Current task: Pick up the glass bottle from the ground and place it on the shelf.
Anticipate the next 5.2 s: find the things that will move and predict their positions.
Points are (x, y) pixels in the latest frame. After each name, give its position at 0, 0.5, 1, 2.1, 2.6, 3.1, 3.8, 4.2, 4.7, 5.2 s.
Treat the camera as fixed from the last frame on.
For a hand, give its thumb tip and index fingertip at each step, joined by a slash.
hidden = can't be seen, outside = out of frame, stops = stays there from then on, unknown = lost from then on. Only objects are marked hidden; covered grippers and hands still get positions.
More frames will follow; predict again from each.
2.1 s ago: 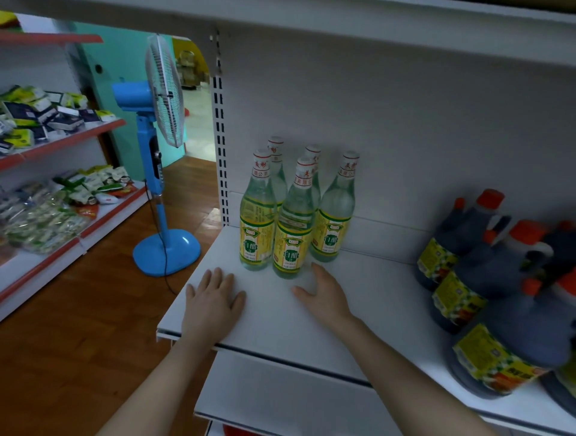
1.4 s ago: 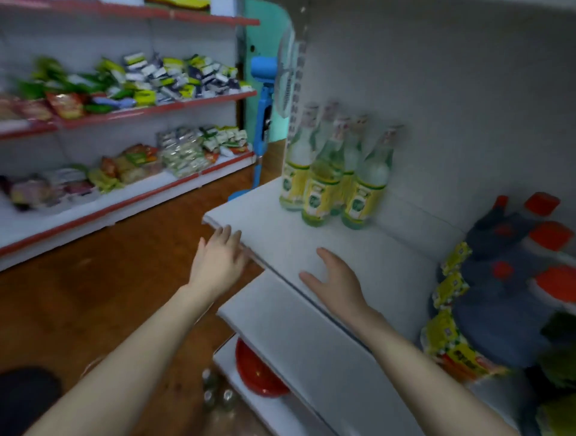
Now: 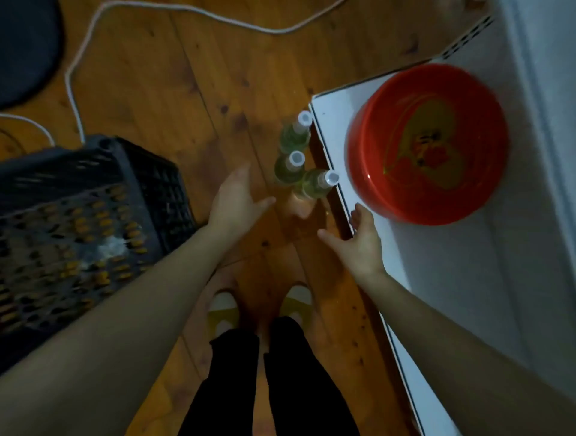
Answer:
clear glass bottle with yellow label: (290, 167) (291, 167) (267, 186) hidden hidden hidden hidden hidden hidden hidden
clear glass bottle with yellow label: (318, 183) (320, 181) (324, 202) hidden hidden hidden hidden hidden hidden hidden
left hand: (275, 198)/(245, 159) (296, 187)/(286, 150) (279, 211)/(260, 168) unknown
right hand: (319, 232)/(354, 204) (303, 191)/(324, 173) (308, 218)/(333, 188) unknown

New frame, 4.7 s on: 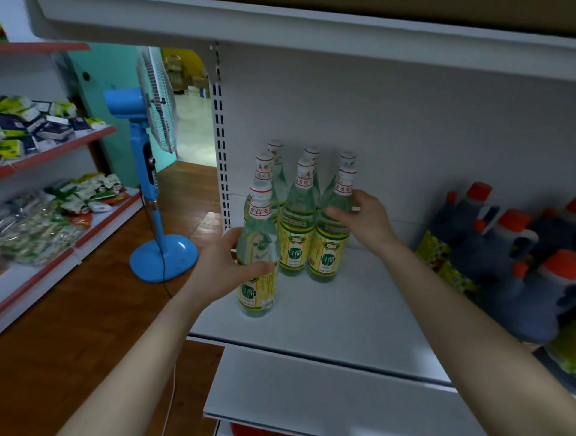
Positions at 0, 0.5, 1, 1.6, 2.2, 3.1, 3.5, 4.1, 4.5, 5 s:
clear glass bottle with yellow label: (258, 254) (259, 254) (259, 254) (249, 250) (246, 237) (249, 236) (247, 235) (246, 239) stops
left hand: (273, 262)/(258, 230) (272, 262)/(259, 230) (283, 223)/(251, 196) (266, 213)/(263, 195) (262, 203)/(252, 182) (258, 285)/(239, 261) (259, 284)/(226, 262) outside outside outside
right hand: (327, 207)/(337, 193) (327, 209)/(337, 193) (347, 232)/(367, 223) (320, 303)/(341, 286) (324, 305)/(341, 286) (324, 304)/(342, 286) (325, 304)/(341, 285) outside/(224, 380) outside outside

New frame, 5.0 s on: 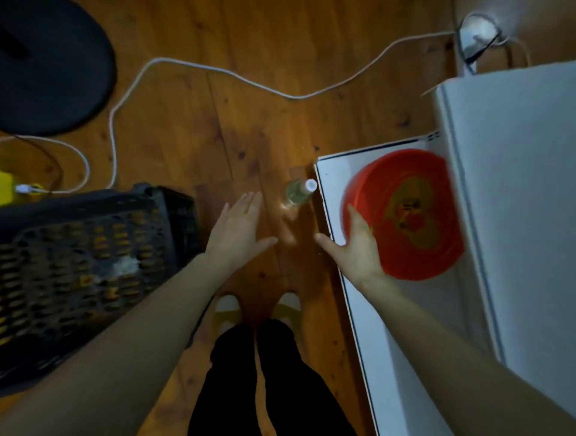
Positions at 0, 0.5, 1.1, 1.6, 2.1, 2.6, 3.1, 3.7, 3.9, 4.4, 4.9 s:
clear glass bottle with yellow label: (299, 191) (300, 189) (278, 185) hidden hidden hidden hidden hidden hidden hidden hidden
left hand: (277, 234)/(256, 185) (298, 206)/(290, 178) (269, 256)/(237, 161) unknown
right hand: (317, 234)/(348, 202) (296, 194)/(305, 181) (285, 165)/(296, 174) unknown

